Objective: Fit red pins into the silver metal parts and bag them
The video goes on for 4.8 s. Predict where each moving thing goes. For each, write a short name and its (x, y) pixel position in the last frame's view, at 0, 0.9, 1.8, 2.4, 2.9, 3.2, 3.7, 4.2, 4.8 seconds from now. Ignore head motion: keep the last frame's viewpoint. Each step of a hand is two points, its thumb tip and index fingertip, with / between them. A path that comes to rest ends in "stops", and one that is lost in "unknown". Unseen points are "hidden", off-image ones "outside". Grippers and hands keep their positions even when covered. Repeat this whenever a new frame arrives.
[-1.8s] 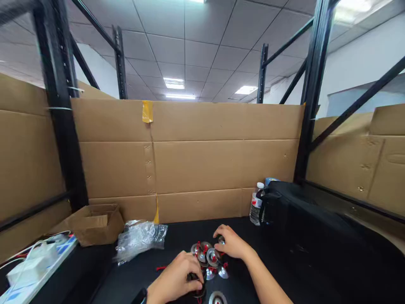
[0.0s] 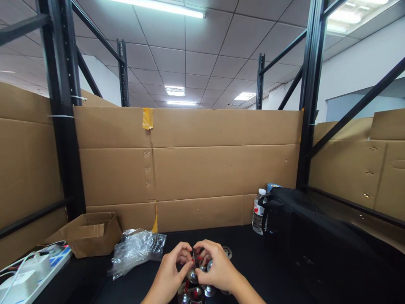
silver metal disc: (194, 258) (223, 251) (225, 251) (228, 251) (228, 251) hidden hidden hidden hidden
silver metal disc: hidden (184, 296) (189, 275) (193, 270) (192, 264) (215, 240) (225, 251) stops
red pin: hidden hidden hidden (193, 259) (199, 260) (178, 271) hidden hidden hidden
left hand: (193, 260)/(193, 252) outside/(199, 298) (186, 285)/(191, 286) (189, 262)/(193, 250) (192, 265)/(193, 265) (168, 273)/(176, 270) (168, 291)/(176, 278) (179, 292)/(192, 283) (198, 294)/(202, 285)
right hand: (198, 273)/(192, 252) (227, 257)/(223, 247) (203, 280)/(198, 263) (192, 279)/(194, 263) (194, 276)/(195, 253) (213, 250)/(212, 236) (228, 257)/(224, 246) (224, 256)/(218, 242) (223, 255)/(217, 241)

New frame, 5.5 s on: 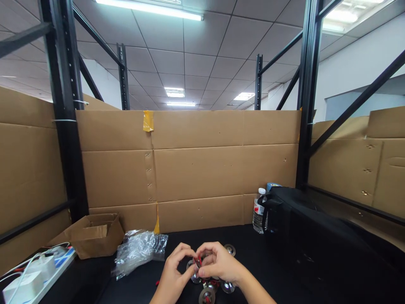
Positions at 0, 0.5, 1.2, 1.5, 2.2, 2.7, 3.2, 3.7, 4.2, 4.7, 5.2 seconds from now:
silver metal disc: (196, 265) (193, 265) (227, 238) (228, 249) (228, 248) (228, 248) (228, 248) (228, 248) hidden hidden hidden
silver metal disc: (207, 296) (207, 296) (207, 296) (207, 296) (204, 300) (190, 260) (191, 267) (196, 261) (227, 242) (228, 248) (227, 248)
red pin: (198, 261) (200, 262) (168, 291) hidden hidden hidden hidden hidden hidden hidden hidden
red pin: hidden hidden (207, 300) (207, 300) (200, 278) (196, 263) (198, 265) (201, 259) (177, 284) (167, 288) (165, 294)
left hand: (198, 262)/(196, 262) (196, 268)/(195, 270) (163, 286)/(169, 290) (165, 297)/(167, 296) outside/(216, 303) (190, 252)/(190, 255) (194, 253)/(190, 256) (197, 270)/(193, 254) (165, 290)/(177, 289) (155, 297)/(168, 289) (163, 291)/(168, 287)
right hand: (199, 279)/(197, 259) (194, 275)/(194, 257) (226, 245)/(224, 237) (230, 253)/(228, 244) (228, 253)/(224, 241) (201, 275)/(198, 241) (196, 282)/(191, 259) (199, 280)/(194, 259) (229, 250)/(225, 239) (230, 255)/(226, 244) (230, 255)/(224, 247)

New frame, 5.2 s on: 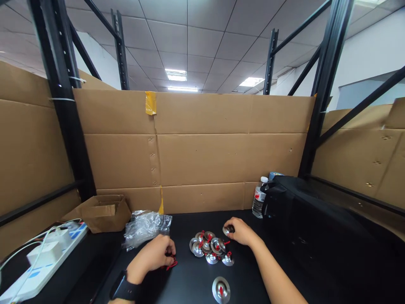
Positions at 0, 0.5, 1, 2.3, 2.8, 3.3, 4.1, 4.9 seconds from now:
silver metal disc: (217, 246) (217, 247) (211, 238) (198, 238) (229, 229) stops
silver metal disc: hidden hidden hidden hidden hidden hidden (219, 236) (207, 236)
red pin: hidden hidden hidden (202, 236) (179, 257) (179, 262) hidden hidden
left hand: (170, 263)/(174, 260) (166, 269)/(172, 253) (179, 264)/(181, 255) (201, 240)/(193, 238) (172, 257)/(180, 256) (172, 262)/(179, 263) (189, 246)/(193, 246) (192, 241)/(194, 244)
right hand: (231, 237)/(226, 229) (220, 264)/(212, 246) (216, 249)/(209, 234) (199, 253)/(202, 230) (232, 235)/(227, 226) (225, 240)/(220, 228) (218, 254)/(212, 238) (203, 248)/(202, 230)

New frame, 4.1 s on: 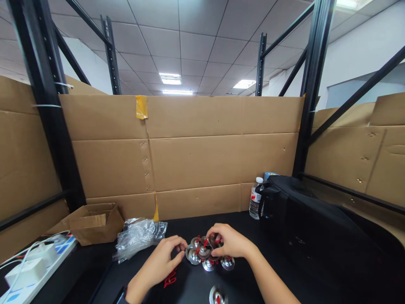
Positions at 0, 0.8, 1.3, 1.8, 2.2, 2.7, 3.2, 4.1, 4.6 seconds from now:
silver metal disc: (214, 241) (201, 241) (225, 232) (225, 233) (225, 233) (225, 233) (225, 233) hidden hidden
silver metal disc: hidden hidden hidden (205, 252) (205, 251) (206, 251) (194, 244) (214, 229) (223, 233)
red pin: hidden (191, 248) (175, 268) (176, 269) hidden hidden hidden hidden hidden
red pin: hidden hidden hidden hidden hidden hidden (197, 243) (185, 246) (174, 267)
left hand: (183, 252)/(188, 252) (186, 248)/(188, 250) (168, 268)/(169, 268) (170, 264)/(170, 268) (172, 262)/(173, 259) (180, 263)/(183, 264) (193, 247)/(196, 243) (179, 247)/(181, 252) (164, 267)/(169, 270)
right hand: (214, 259)/(207, 242) (198, 254)/(197, 235) (224, 238)/(223, 228) (219, 242)/(216, 231) (212, 263)/(203, 252) (209, 253)/(206, 249) (195, 240)/(197, 242) (211, 236)/(211, 227) (222, 239)/(220, 231)

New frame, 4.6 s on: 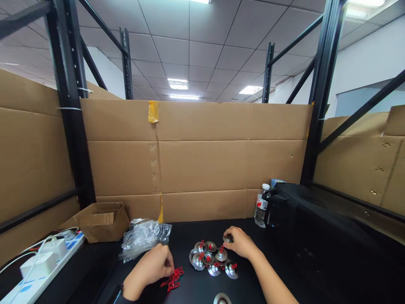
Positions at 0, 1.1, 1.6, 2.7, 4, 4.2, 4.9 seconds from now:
silver metal disc: (210, 247) (210, 245) (199, 251) (229, 236) stops
silver metal disc: (232, 270) (232, 270) (232, 270) (232, 270) (227, 270) (226, 267) (205, 251)
red pin: hidden hidden (205, 256) (176, 265) hidden hidden hidden
red pin: hidden hidden hidden (231, 263) (227, 263) (226, 263) (209, 245)
left hand: (168, 270)/(172, 273) (188, 247)/(192, 250) (201, 255)/(201, 257) (167, 262)/(169, 265) (177, 264)/(176, 270) (178, 265)/(178, 271) (199, 251)/(202, 252)
right hand: (226, 245)/(224, 237) (218, 245)/(216, 247) (202, 246)/(201, 247) (228, 241)/(228, 233) (235, 289)/(227, 268) (233, 283)/(227, 265) (205, 255)/(205, 241)

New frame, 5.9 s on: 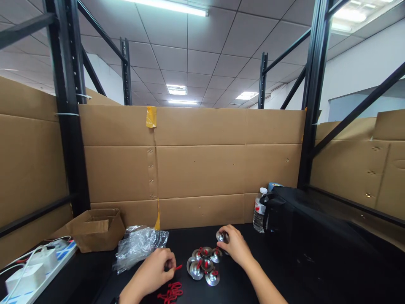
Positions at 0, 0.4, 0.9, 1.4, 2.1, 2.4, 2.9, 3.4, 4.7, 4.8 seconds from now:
silver metal disc: (222, 237) (227, 245) (228, 247) stops
silver metal disc: hidden hidden hidden hidden hidden hidden (206, 252) (206, 252) (195, 254) (195, 254)
red pin: (178, 268) (176, 279) hidden hidden hidden hidden hidden hidden hidden hidden
left hand: (170, 271)/(174, 272) (169, 279)/(174, 280) (170, 279)/(175, 276) (171, 281)/(176, 276) (171, 280)/(176, 275) (172, 280)/(178, 276) (174, 280)/(179, 276) (177, 280)/(181, 276) (193, 255)/(195, 254) (193, 258)/(194, 257)
right hand: (221, 245)/(220, 235) (226, 250)/(225, 242) (231, 255)/(227, 246) (232, 256)/(227, 246) (214, 286)/(206, 265) (213, 288)/(206, 272) (213, 263)/(204, 260) (211, 260)/(204, 257) (195, 260)/(197, 246) (193, 263)/(196, 247)

